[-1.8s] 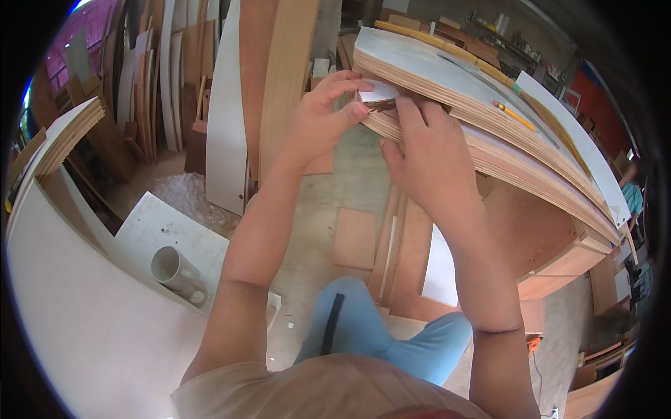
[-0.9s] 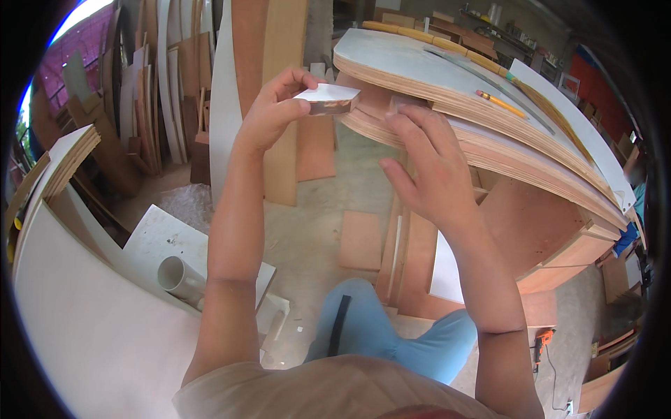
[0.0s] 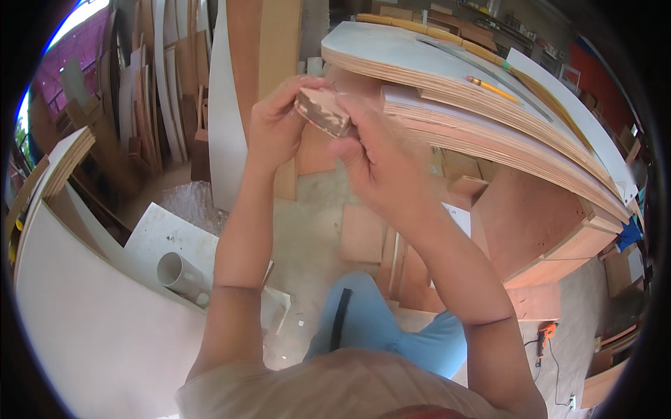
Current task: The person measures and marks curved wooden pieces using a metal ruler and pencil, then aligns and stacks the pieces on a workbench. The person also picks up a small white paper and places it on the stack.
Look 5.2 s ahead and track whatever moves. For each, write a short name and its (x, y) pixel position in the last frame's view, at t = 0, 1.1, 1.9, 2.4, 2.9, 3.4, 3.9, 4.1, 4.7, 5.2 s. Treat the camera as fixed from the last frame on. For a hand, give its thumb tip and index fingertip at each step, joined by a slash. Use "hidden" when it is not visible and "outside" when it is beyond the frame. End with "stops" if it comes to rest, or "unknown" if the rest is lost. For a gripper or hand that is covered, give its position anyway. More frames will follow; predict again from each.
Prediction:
small plywood block with white face: (323, 111) (360, 88) (357, 92) stops
left hand: (318, 103)/(323, 84) (347, 77)/(348, 67) (340, 77)/(340, 61) stops
right hand: (336, 142)/(346, 108) (385, 129)/(376, 92) (391, 139)/(378, 93) (393, 138)/(378, 91) (395, 141)/(380, 93) stops

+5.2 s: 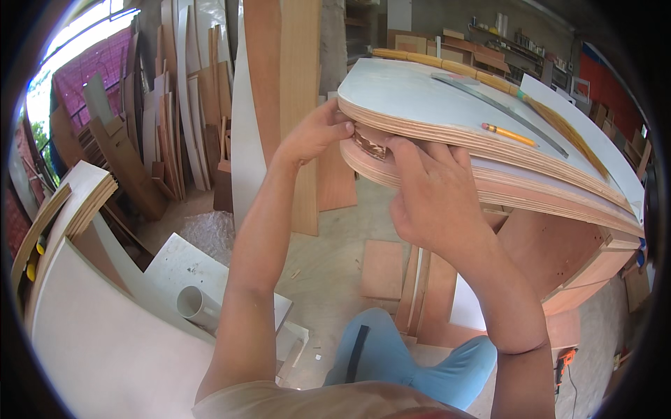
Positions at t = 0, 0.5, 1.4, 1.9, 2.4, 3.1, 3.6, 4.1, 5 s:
small plywood block with white face: (372, 141) (373, 141) hidden hidden (461, 303) hidden hidden hidden hidden
left hand: (357, 125)/(357, 100) (358, 126)/(357, 100) (305, 142)/(291, 128) (313, 235)/(285, 231) (482, 276)/(483, 305) (529, 344)/(514, 344) (597, 364)/(584, 369) unknown
right hand: (415, 192)/(398, 146) (417, 193)/(399, 148) (357, 180)/(360, 152) (344, 230)/(341, 212) (523, 353)/(520, 331) unknown

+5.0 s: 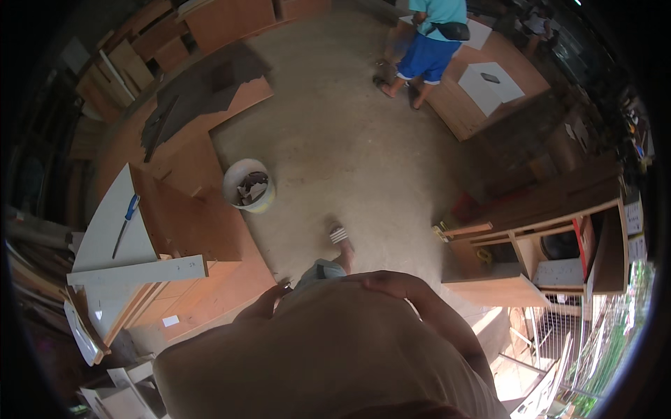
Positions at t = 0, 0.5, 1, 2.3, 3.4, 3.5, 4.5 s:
left hand: (289, 288)/(286, 292) (311, 169)/(314, 169) (320, 155)/(316, 170) (294, 46)/(290, 53) (320, 17)/(316, 20) (321, 18)/(317, 20) outside
right hand: (365, 298)/(354, 285) (435, 199)/(438, 199) (375, 17)/(352, 25) (363, 32)/(368, 37) (377, 23)/(377, 28) (379, 22)/(378, 27) (431, 26)/(429, 30)

